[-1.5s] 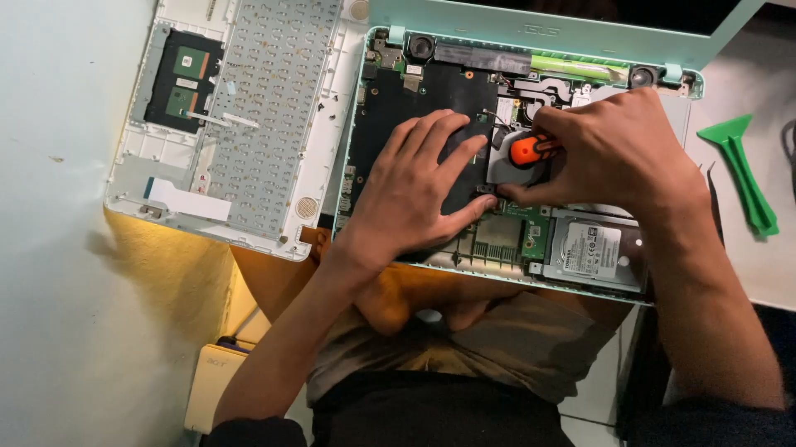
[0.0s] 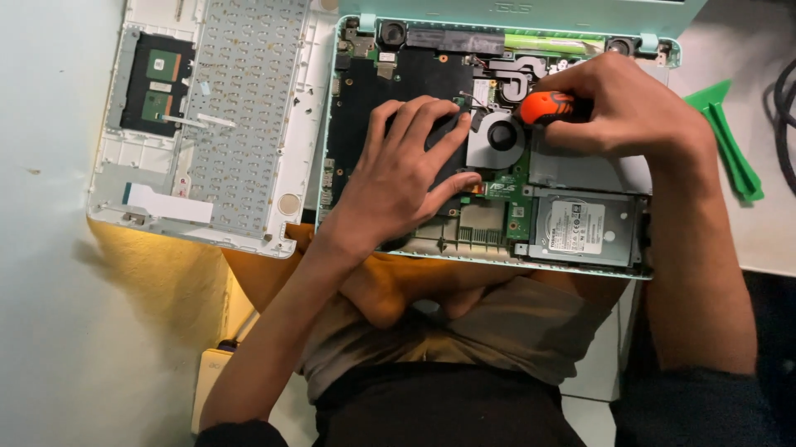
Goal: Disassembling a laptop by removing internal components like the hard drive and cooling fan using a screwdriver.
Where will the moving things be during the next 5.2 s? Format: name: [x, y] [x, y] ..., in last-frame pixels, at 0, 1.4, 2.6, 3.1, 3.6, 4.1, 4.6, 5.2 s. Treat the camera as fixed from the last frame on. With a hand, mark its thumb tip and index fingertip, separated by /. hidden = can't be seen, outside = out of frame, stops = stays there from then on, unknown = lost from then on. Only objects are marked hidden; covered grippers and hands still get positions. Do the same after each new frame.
orange and black screwdriver: [550, 108] [673, 127] outside [612, 11] outside [635, 0] [600, 26] [605, 24]
left hand: [477, 176]/[465, 117] [496, 173]/[504, 108] [556, 46]/[575, 34] [544, 57]/[564, 52] [547, 60]/[566, 51] [544, 54]/[567, 49] [536, 61]/[559, 53] [537, 61]/[571, 48]
right hand: [560, 137]/[555, 130] [611, 147]/[683, 152] outside outside/[616, 9] outside outside [599, 2]/[630, 16] outside

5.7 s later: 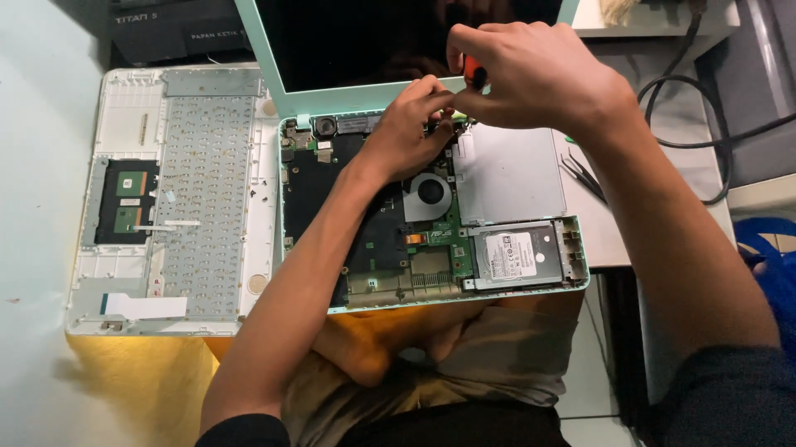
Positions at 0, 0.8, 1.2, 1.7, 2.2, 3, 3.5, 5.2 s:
orange and black screwdriver: [474, 75] [463, 75] [472, 79] [477, 79] [476, 80] [479, 75] [472, 76] [534, 95]
left hand: [446, 126]/[457, 111] [443, 133]/[457, 117] [448, 130]/[458, 118] [447, 131]/[448, 121] [452, 131]/[451, 121] [444, 131]/[467, 101] [444, 131]/[455, 117] [261, 198]/[254, 203]
right hand: [453, 102]/[475, 61] [431, 75]/[473, 68] [465, 71]/[485, 71] [459, 95]/[478, 60] [459, 88]/[471, 68] [434, 75]/[491, 68] [468, 89]/[469, 64] [550, 64]/[539, 68]

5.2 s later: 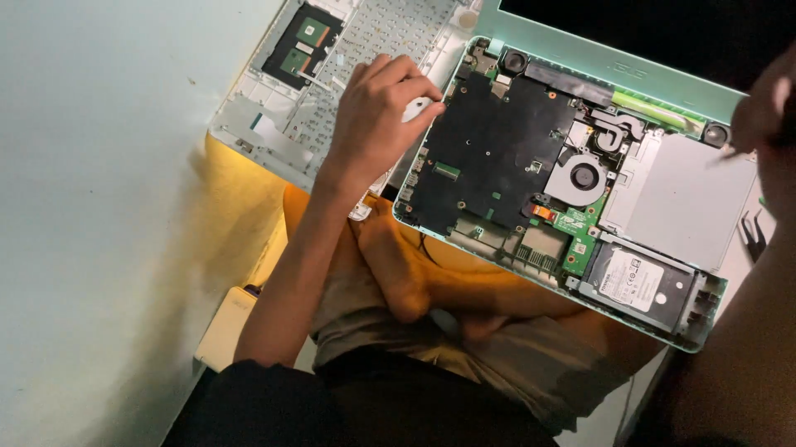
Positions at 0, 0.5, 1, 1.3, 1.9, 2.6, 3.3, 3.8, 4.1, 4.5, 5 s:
orange and black screwdriver: [736, 151] [762, 157] outside outside [675, 78] [653, 63] [649, 74] [648, 78] [645, 80] [643, 87] [644, 89]
gray optical drive bay filler: [682, 199] [682, 199] [682, 199] [682, 199] [682, 199] [718, 203] [711, 209] [724, 207] [720, 203] [722, 205] [739, 206]
left hand: [441, 106]/[435, 107] [417, 105]/[420, 93] [534, 139]/[533, 138] [694, 161]/[700, 126] [666, 95]/[670, 74] [649, 84]/[651, 68] [640, 97]/[657, 64] [639, 98]/[660, 71] [641, 101]/[652, 84] stops

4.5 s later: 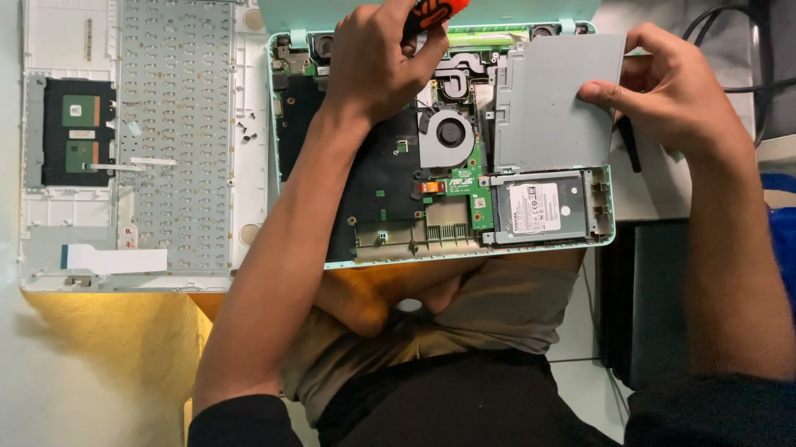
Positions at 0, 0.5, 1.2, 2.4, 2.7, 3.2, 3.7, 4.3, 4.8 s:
orange and black screwdriver: [433, 11] [433, 13] [435, 14] [437, 19] [438, 20] [438, 17] [443, 25] [446, 23] outside
gray optical drive bay filler: [556, 103] [568, 100] [555, 98] [567, 95] [574, 97] [562, 97] [547, 106] [571, 88] [493, 121]
left hand: [438, 32]/[438, 8] [440, 33]/[437, 7] [439, 34]/[439, 9] [442, 42]/[438, 19] [441, 42]/[437, 22] [439, 44]/[439, 13] [435, 51]/[445, 3] [437, 50]/outside [416, 18]/outside
right hand: [588, 97]/[602, 64] [600, 96]/[622, 50] [594, 80]/[597, 54] [617, 63]/[626, 44] [622, 82]/[639, 48] [595, 108]/[614, 52] [583, 129]/[598, 75] [622, 89]/[646, 28] [547, 102]/[533, 71]

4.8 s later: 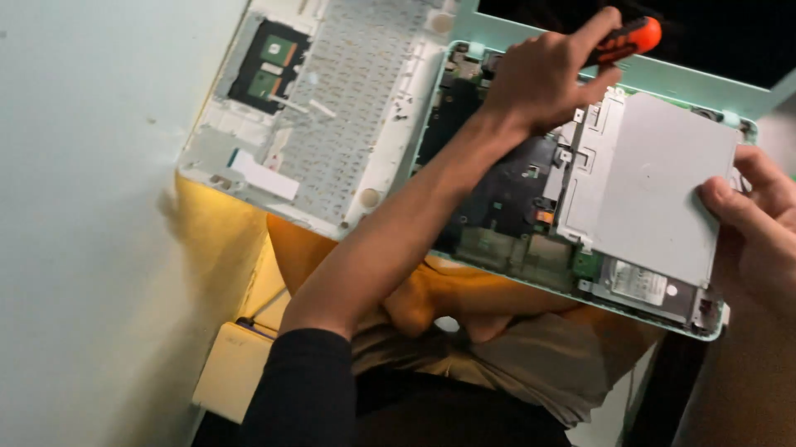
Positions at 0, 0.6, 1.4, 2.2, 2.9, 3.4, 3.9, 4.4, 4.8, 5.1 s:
orange and black screwdriver: [624, 42] [625, 43] [632, 65] [780, 79] [778, 78] [741, 77] [675, 120] [658, 131] [654, 136] [637, 148]
gray optical drive bay filler: [647, 184] outside [355, 7] stops
left hand: [608, 73]/[617, 26] [604, 75]/[617, 28] [583, 102]/[595, 57] [636, 57]/[633, 61] [623, 52]/[603, 62] [596, 92]/[589, 91] [583, 107]/[594, 102] [582, 111]/[599, 99] [582, 105]/[600, 96] [577, 108]/[587, 99]
right hand: [717, 185]/[710, 155] outside [611, 29]/[613, 16] outside outside/[795, 40] [696, 82]/[739, 47] [664, 137]/[679, 106] [654, 155]/[672, 122] [651, 158]/[671, 123] [601, 170]/[623, 136]

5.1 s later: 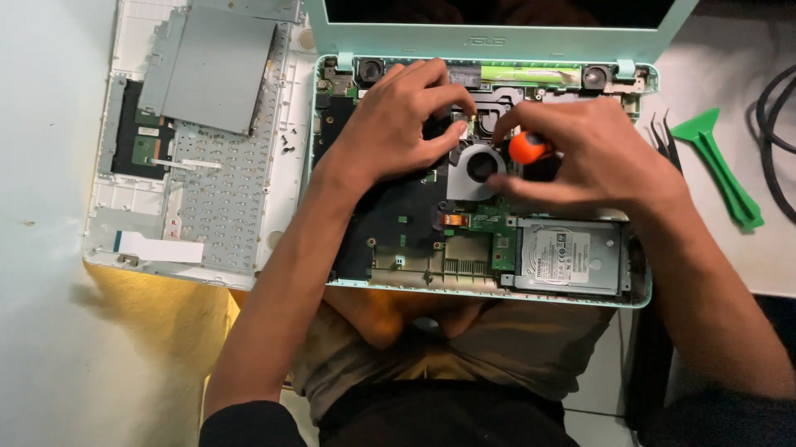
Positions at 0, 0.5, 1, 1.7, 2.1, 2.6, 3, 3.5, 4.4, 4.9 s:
orange and black screwdriver: [531, 149] [504, 179] [530, 172] [593, 113] [590, 85] [590, 89] [588, 87] [587, 88] [604, 80] [623, 66]
silver cooling fan: [476, 171] [473, 175] [492, 174] [537, 114] [522, 94] [520, 96] [520, 95] [518, 96] [541, 82] [559, 68]
left hand: [458, 125]/[463, 113] [451, 125]/[451, 126] [451, 119]/[452, 124] [495, 137]/[485, 124] [492, 119]/[467, 122] [489, 121]/[467, 120] [473, 97]/[472, 109] [473, 92]/[472, 104] [466, 81]/[467, 87] [463, 87]/[444, 92]
right hand: [501, 182]/[515, 139] [480, 200]/[484, 138] [493, 200]/[498, 139] [597, 80]/[547, 121] [559, 97]/[556, 102] [561, 103]/[556, 106] [561, 102]/[558, 105] [559, 103]/[559, 109] [581, 105]/[577, 98] [602, 85]/[596, 75]

